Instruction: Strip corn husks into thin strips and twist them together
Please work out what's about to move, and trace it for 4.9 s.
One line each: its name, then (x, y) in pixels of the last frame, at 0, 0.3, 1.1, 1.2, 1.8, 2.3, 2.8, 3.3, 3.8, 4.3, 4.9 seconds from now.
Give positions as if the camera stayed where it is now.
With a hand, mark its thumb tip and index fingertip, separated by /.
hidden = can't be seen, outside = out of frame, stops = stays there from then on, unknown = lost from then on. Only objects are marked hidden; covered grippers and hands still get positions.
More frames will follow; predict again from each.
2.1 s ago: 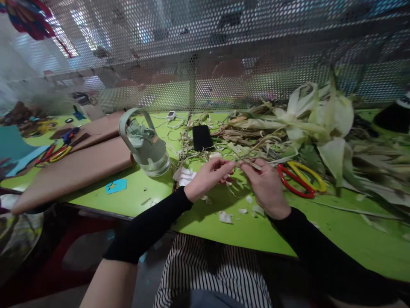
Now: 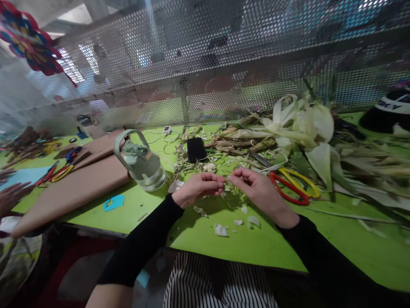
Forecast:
left hand: (227, 185)/(224, 181) (233, 190)/(226, 188) (229, 180)/(221, 181) (229, 180)/(221, 180) (229, 182)/(221, 183) (228, 181)/(221, 182) (225, 175)/(218, 177) (225, 176)/(217, 176) (227, 179)/(219, 179) (230, 187)/(219, 187) (226, 189)/(216, 186)
right hand: (225, 175)/(228, 182) (223, 178)/(229, 184) (224, 181)/(220, 179) (225, 180)/(222, 178) (225, 181)/(225, 184) (227, 182)/(226, 182) (225, 185)/(220, 182) (227, 184)/(220, 183) (228, 184)/(218, 179) (223, 185)/(223, 191) (221, 189)/(223, 193)

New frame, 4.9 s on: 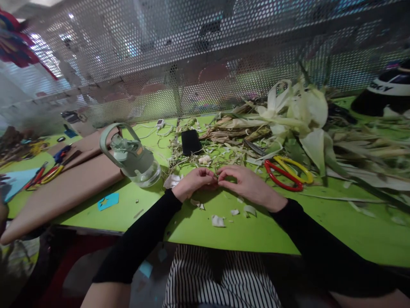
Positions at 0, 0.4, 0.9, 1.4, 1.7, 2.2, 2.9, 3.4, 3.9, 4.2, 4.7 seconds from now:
left hand: (223, 180)/(213, 177) (217, 180)/(211, 174) (213, 179)/(216, 175) (210, 177)/(214, 172) (210, 178)/(214, 170) (211, 177)/(216, 169) (211, 178)/(215, 170) (207, 178)/(214, 172) (208, 176)/(214, 176) (213, 181)/(216, 178) (216, 181)/(215, 180)
right hand: (217, 180)/(220, 184) (217, 181)/(216, 181) (217, 179)/(218, 180) (218, 178)/(215, 178) (218, 177)/(218, 179) (218, 177)/(217, 179) (219, 177)/(217, 179) (220, 177)/(222, 182) stops

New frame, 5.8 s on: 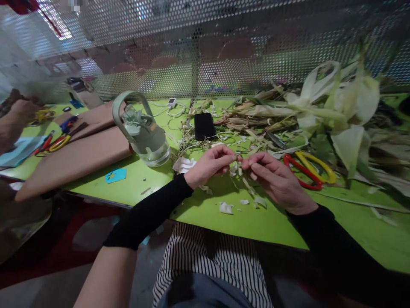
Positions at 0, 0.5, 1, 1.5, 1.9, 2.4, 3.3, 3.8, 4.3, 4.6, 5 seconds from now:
small tied corn husk piece: (240, 170) (250, 172) (246, 176) (244, 174) (243, 175) (245, 180) stops
left hand: (239, 155)/(230, 157) (242, 155)/(231, 158) (237, 160)/(230, 161) (239, 164)/(235, 166) (239, 170)/(236, 164) (238, 169)/(237, 170) (237, 168)/(234, 169) (237, 168)/(233, 170) (234, 169)/(231, 171) (234, 167)/(233, 168) (241, 171)/(234, 171)
right hand: (248, 162)/(249, 165) (252, 159)/(254, 163) (248, 162)/(250, 167) (242, 161)/(240, 161) (238, 161)/(240, 164) (239, 163)/(244, 164) (236, 166)/(238, 171) (237, 165)/(237, 171) (233, 168)/(236, 171) (237, 166)/(238, 172) (238, 165)/(240, 172)

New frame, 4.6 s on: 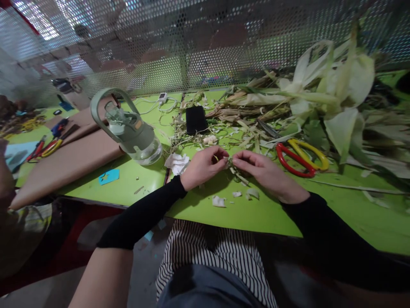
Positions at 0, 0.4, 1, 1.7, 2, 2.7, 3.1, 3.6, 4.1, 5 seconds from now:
small tied corn husk piece: (236, 172) (237, 172) (235, 165) (232, 171) (232, 172) (237, 167) (241, 173) (240, 179) (239, 161) (206, 136)
left hand: (226, 160)/(225, 160) (233, 163)/(227, 163) (222, 155)/(220, 159) (224, 156)/(221, 159) (223, 160)/(220, 163) (223, 160)/(220, 163) (234, 155)/(225, 159) (232, 155)/(226, 160) (240, 161)/(236, 157) (218, 133)/(211, 136)
right hand: (227, 159)/(230, 164) (228, 157)/(232, 164) (233, 156)/(235, 162) (224, 165)/(228, 167) (226, 165)/(229, 169) (234, 160)/(241, 165) (239, 156)/(243, 162) (233, 160)/(237, 165) (250, 146)/(252, 153) (251, 152)/(258, 159)

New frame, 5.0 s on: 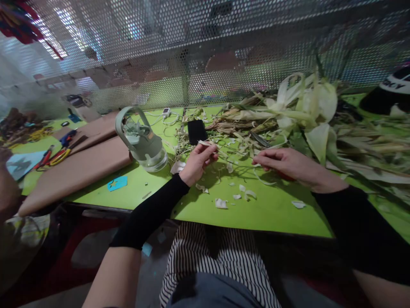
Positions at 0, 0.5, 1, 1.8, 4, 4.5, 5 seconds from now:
small tied corn husk piece: (208, 145) (207, 144) (210, 144) (204, 139) (205, 139) (205, 139) (197, 134)
red and yellow scissors: (269, 146) (281, 160) (283, 149) (250, 161) (250, 164) (248, 164) (251, 161)
left hand: (218, 144)/(212, 146) (215, 144)/(211, 144) (220, 144)/(213, 146) (212, 141)/(211, 145) (216, 140)/(212, 147) (215, 140)/(211, 148) (205, 136)/(205, 139)
right hand: (247, 159)/(253, 166) (286, 159)/(294, 157) (283, 153)/(285, 158) (243, 172)/(246, 161) (239, 170)/(247, 168) (240, 174)/(247, 168) (247, 169)/(241, 166)

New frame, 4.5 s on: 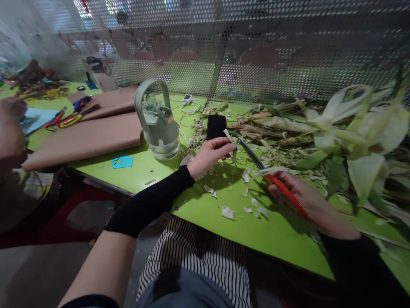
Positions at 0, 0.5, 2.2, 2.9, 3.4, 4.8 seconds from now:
small tied corn husk piece: (230, 139) (222, 131) (230, 139) (225, 136) (227, 137) (228, 142)
left hand: (244, 142)/(234, 150) (231, 135)/(229, 138) (239, 143)/(237, 145) (234, 139)/(232, 139) (234, 140)/(231, 141) (237, 144)/(229, 141)
right hand: (260, 187)/(267, 182) (271, 184)/(260, 178) (273, 184)/(264, 182) (275, 185)/(268, 184) (259, 182)/(269, 182) (263, 186)/(253, 182)

